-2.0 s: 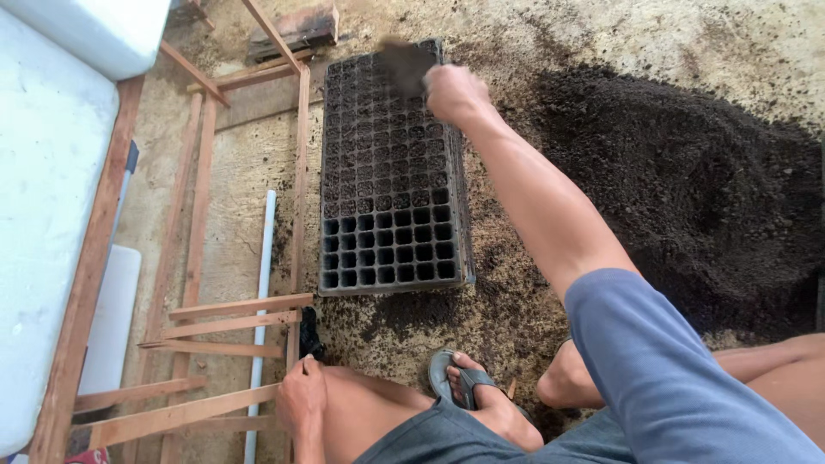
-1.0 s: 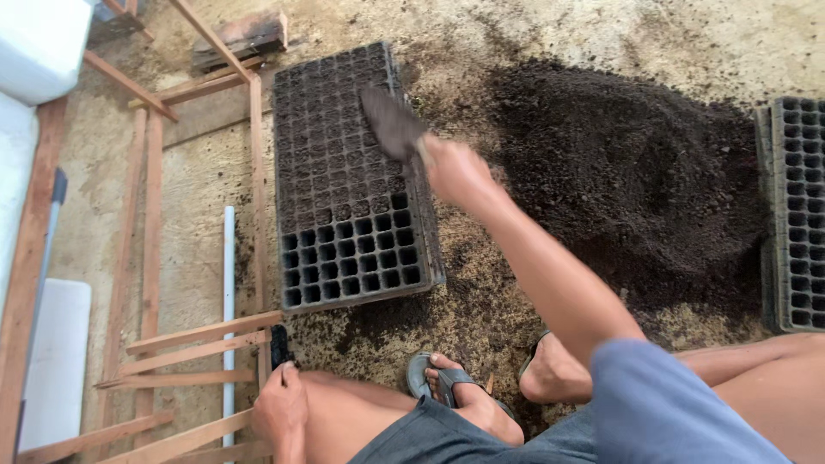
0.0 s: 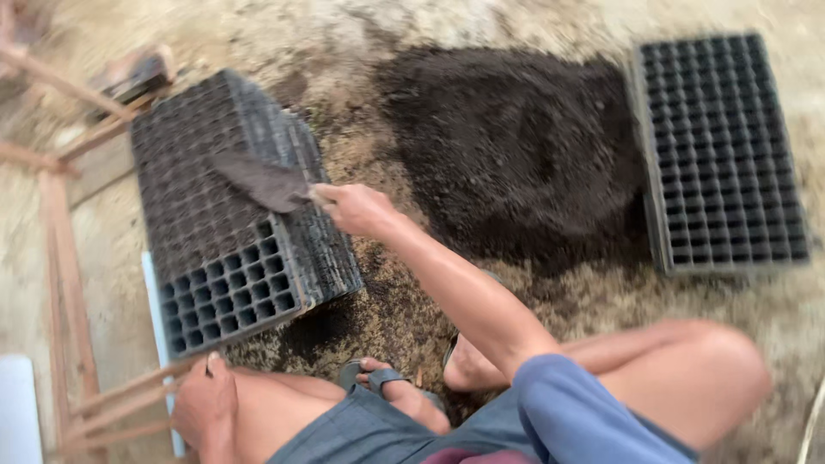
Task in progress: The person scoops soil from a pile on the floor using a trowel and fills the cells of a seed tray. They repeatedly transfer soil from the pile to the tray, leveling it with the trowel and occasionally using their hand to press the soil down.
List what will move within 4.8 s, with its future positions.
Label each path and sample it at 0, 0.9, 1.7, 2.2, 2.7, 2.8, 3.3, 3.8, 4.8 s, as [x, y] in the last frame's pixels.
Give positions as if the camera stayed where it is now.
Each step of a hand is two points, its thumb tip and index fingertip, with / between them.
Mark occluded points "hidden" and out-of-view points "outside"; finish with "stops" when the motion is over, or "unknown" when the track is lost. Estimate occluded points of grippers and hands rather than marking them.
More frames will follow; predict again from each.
metal trowel with wooden handle: [290, 189] [294, 189] [460, 181] [477, 164] [468, 224] [504, 182] [586, 176] [529, 177] [416, 161]
right hand: [328, 206]/[309, 189] [340, 201]/[327, 181] [463, 213]/[470, 202] [488, 193]/[490, 187] [495, 239]/[497, 235] [511, 199]/[519, 216] [575, 207]/[584, 205] [513, 203]/[522, 197] [426, 187]/[425, 189]

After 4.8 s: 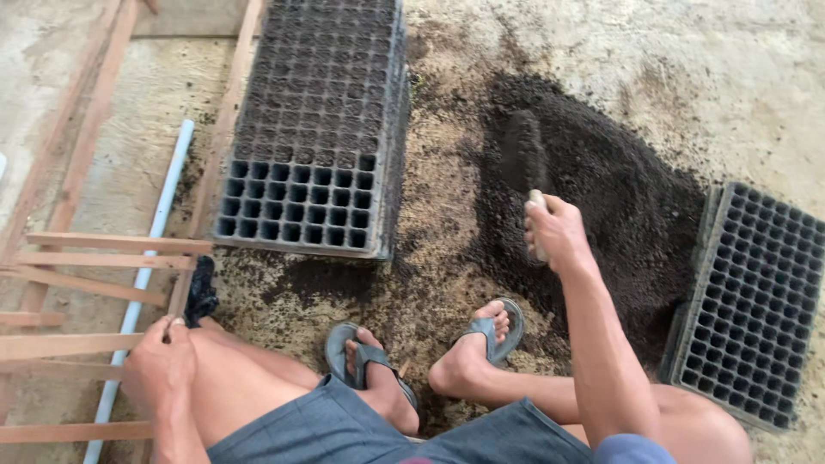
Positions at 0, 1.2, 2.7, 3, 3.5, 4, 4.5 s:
metal trowel with wooden handle: [534, 178] [322, 170] [376, 172] [380, 192] [331, 121] [363, 212] [393, 144]
right hand: [529, 205]/[525, 207] [341, 193]/[328, 194] [381, 233]/[394, 201] [392, 249]/[398, 215] [394, 167]/[358, 142] [416, 257]/[389, 237] [421, 207]/[408, 174]

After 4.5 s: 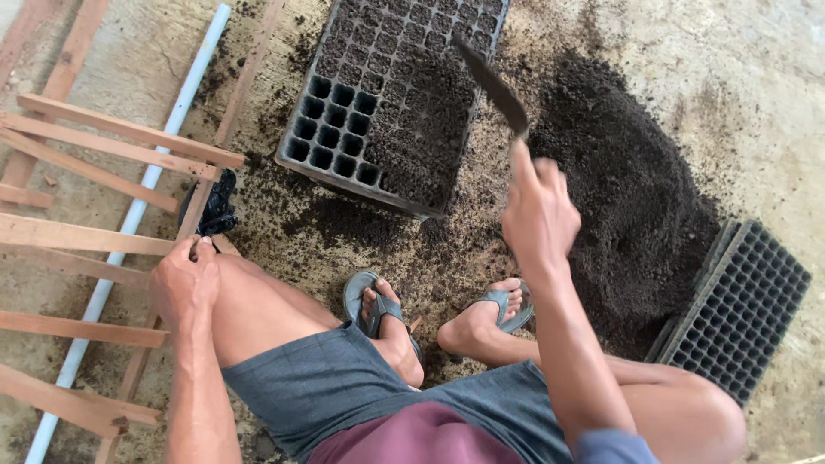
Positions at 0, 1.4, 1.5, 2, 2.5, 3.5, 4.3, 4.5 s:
metal trowel with wooden handle: [508, 111] [412, 165] [415, 158] [401, 149] [435, 227] [405, 142] [434, 69] [401, 81]
right hand: [515, 184]/[514, 147] [419, 244]/[431, 202] [426, 243]/[436, 197] [411, 234]/[418, 188] [411, 295]/[442, 250] [417, 206]/[422, 170] [434, 157]/[439, 112] [436, 162]/[418, 124]

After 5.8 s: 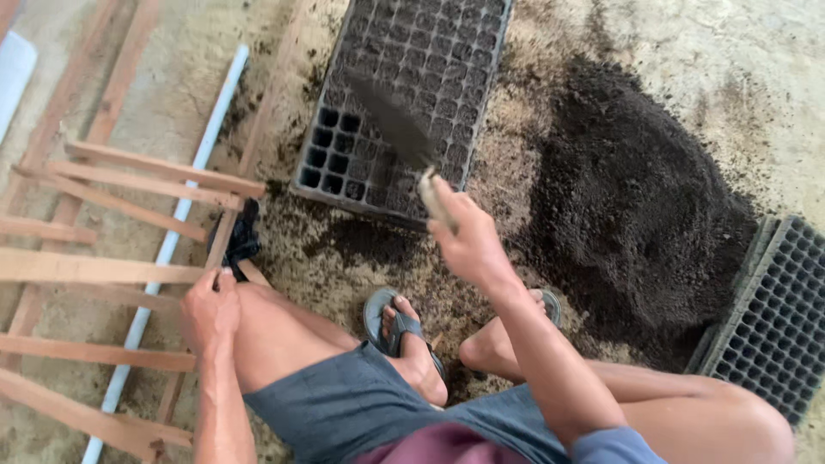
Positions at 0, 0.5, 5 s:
metal trowel with wooden handle: [410, 144] [409, 156] [627, 251]
left hand: [228, 274]/[224, 271] [230, 270]/[226, 267] [207, 221]/[200, 237]
right hand: [439, 219]/[436, 178] [405, 220]/[416, 187] [610, 258]/[608, 261]

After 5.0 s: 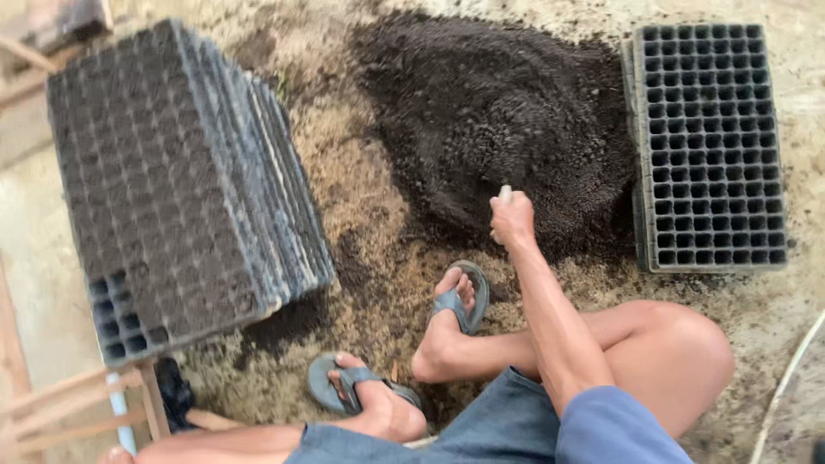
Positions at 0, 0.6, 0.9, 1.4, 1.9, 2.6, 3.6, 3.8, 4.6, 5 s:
metal trowel with wooden handle: [504, 180] [415, 183] [264, 233] [118, 256] [142, 307] [149, 331] [106, 324] [140, 333] [65, 322] [139, 313]
left hand: [104, 427]/[112, 441] [116, 455]/[119, 450] [126, 459]/[133, 454] outside outside outside outside outside outside outside
right hand: [493, 199]/[497, 200] [423, 225]/[433, 233] [306, 275]/[307, 258] [197, 317]/[177, 279] [164, 363]/[185, 322] [171, 397]/[192, 343] [183, 376]/[149, 341] [189, 396]/[188, 353] [155, 337]/[117, 331] [212, 335]/[160, 311]

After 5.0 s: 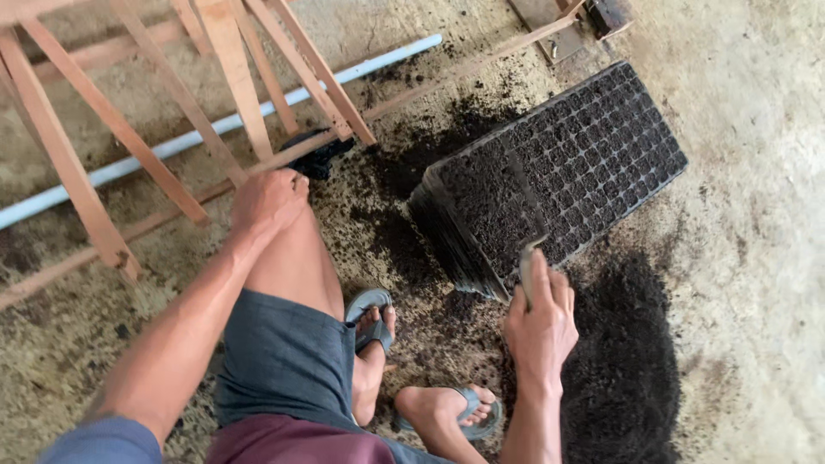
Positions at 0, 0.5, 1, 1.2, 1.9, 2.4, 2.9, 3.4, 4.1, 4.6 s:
metal trowel with wooden handle: [530, 232] [518, 218] [434, 230] [458, 243] [466, 231] [522, 243] [511, 271] [444, 209] [517, 254] [575, 244]
left hand: [304, 179]/[292, 196] [305, 183]/[302, 192] [303, 185]/[300, 189] [307, 186]/[305, 194] [307, 185]/[302, 192] [302, 185]/[302, 187] [306, 187]/[307, 188] [318, 184]/[313, 196] [310, 188]/[307, 205] [309, 183]/[302, 185]
right hand: [518, 291]/[541, 254] [493, 301]/[518, 268] [453, 276]/[443, 245] [477, 298]/[465, 264] [490, 287]/[473, 255] [530, 306]/[517, 272] [518, 345]/[508, 308] [436, 272]/[446, 231] [496, 320]/[505, 287] [563, 279]/[554, 259]

